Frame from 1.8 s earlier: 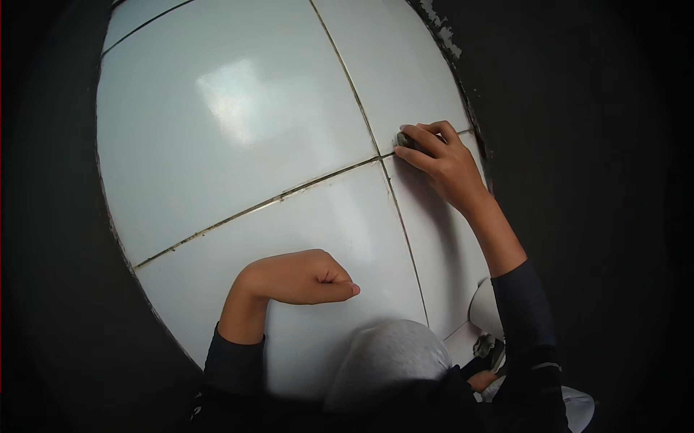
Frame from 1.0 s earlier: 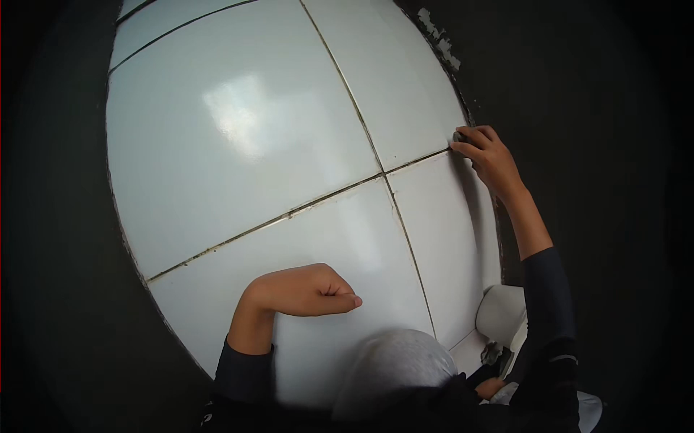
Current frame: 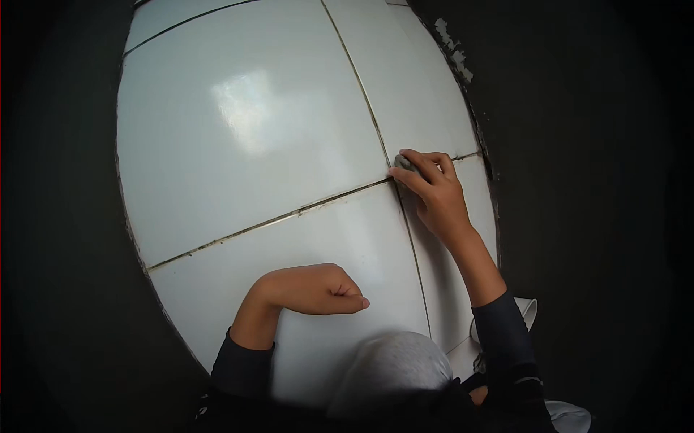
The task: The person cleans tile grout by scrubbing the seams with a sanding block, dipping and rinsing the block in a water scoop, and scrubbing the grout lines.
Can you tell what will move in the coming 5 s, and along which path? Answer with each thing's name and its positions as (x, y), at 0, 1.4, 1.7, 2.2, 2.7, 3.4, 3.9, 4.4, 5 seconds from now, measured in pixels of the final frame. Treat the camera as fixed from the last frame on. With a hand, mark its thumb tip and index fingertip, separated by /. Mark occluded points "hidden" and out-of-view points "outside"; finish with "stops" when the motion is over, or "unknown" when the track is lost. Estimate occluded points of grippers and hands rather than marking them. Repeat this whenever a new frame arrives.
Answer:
grey sanding block: (408, 165) (304, 200) (364, 180) (340, 189) (318, 196) (338, 190) (514, 277) (563, 343) (574, 348)
white plastic water scoop: (516, 318) (516, 318) (516, 318) (516, 318) (516, 318) (516, 318) (516, 318) (516, 318) (522, 333)
left hand: (365, 303)/(323, 298) (364, 303)/(323, 297) (364, 301)/(323, 296) (365, 304)/(324, 298) (365, 303)/(324, 296) (363, 305)/(322, 299) (354, 288)/(313, 285) (439, 271)/(416, 288) (505, 329)/(495, 319)
right hand: (413, 186)/(393, 173) (320, 219)/(296, 212) (370, 201)/(344, 192) (349, 211)/(321, 202) (333, 215)/(306, 208) (349, 211)/(330, 205) (531, 280)/(528, 259) (567, 339)/(567, 328) (582, 345)/(581, 331)

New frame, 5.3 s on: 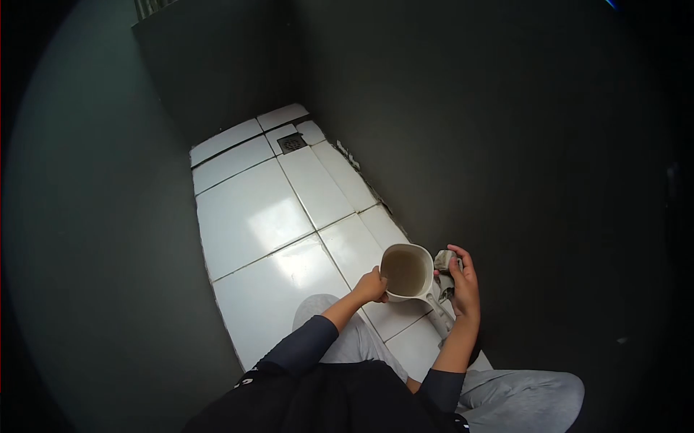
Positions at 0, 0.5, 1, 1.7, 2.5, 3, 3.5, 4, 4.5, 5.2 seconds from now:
grey sanding block: (445, 264) (389, 240) (368, 254) (372, 249) (377, 245) (386, 209) (369, 243) (369, 250) (309, 238) (276, 250)
white plastic water scoop: (406, 272) (368, 253) stops
crumpled grey-green rag: (451, 343) (451, 343) (451, 343) (451, 343) (439, 306) (427, 275) (409, 286) stops
left hand: (383, 277)/(379, 274) (350, 263)/(346, 258) (269, 309)/(262, 292) (267, 294)/(267, 291) (447, 333)/(451, 323) (413, 286)/(410, 277) (389, 308)/(377, 289) (347, 308)/(341, 309) (300, 295)/(299, 301) (300, 281)/(295, 292)
right hand: (452, 256)/(448, 247) (381, 242)/(385, 227) (364, 260)/(366, 243) (365, 255)/(367, 236) (374, 254)/(366, 238) (378, 218)/(372, 197) (364, 247)/(359, 232) (368, 254)/(366, 239) (311, 234)/(311, 225) (273, 254)/(275, 244)

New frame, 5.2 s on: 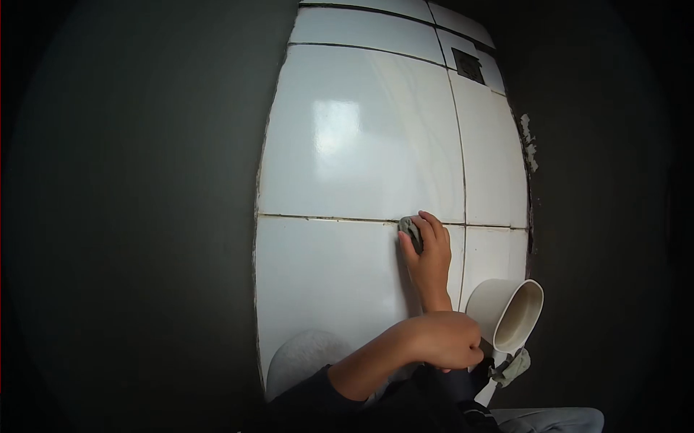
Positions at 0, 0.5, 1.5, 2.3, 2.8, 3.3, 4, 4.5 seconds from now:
grey sanding block: (411, 231) (347, 223) (404, 230) (360, 225) (358, 226) (356, 227) (415, 230) (415, 229)
left hand: (465, 357)/(444, 366) (462, 375)/(438, 377) (460, 360)/(431, 361) (457, 361)/(427, 361) (460, 361)/(431, 361) (462, 362)/(432, 362) stops
right hand: (402, 235)/(414, 219) (341, 234)/(348, 215) (399, 239)/(397, 216) (363, 235)/(357, 218) (362, 236)/(357, 218) (364, 235)/(358, 217) (406, 232)/(402, 217) (406, 233)/(404, 216)

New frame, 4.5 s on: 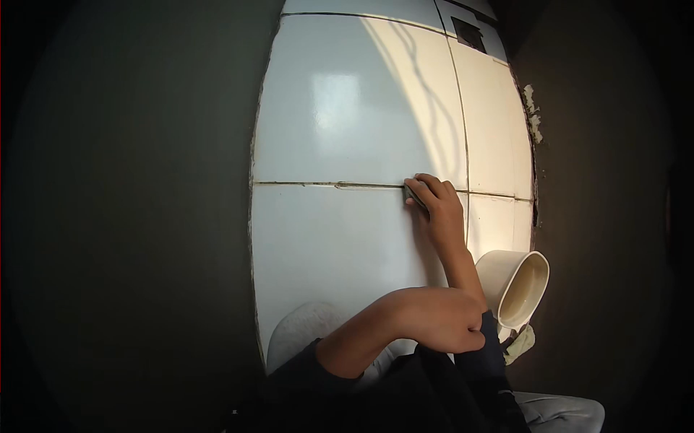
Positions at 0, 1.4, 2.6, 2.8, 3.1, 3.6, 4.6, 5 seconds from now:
grey sanding block: (415, 195) (422, 195) (340, 190) (368, 193) (348, 191) (349, 192) (348, 191) (403, 192)
left hand: (469, 338)/(439, 338) (468, 337)/(438, 338) (470, 336)/(440, 335) (467, 333)/(436, 334) (470, 326)/(445, 328) (468, 321)/(458, 322) stops
right hand: (406, 198)/(404, 181) (409, 199)/(407, 183) (339, 198)/(336, 180) (367, 200)/(364, 181) (348, 198)/(346, 182) (344, 198)/(341, 180) (340, 196)/(339, 180) (391, 200)/(389, 181)

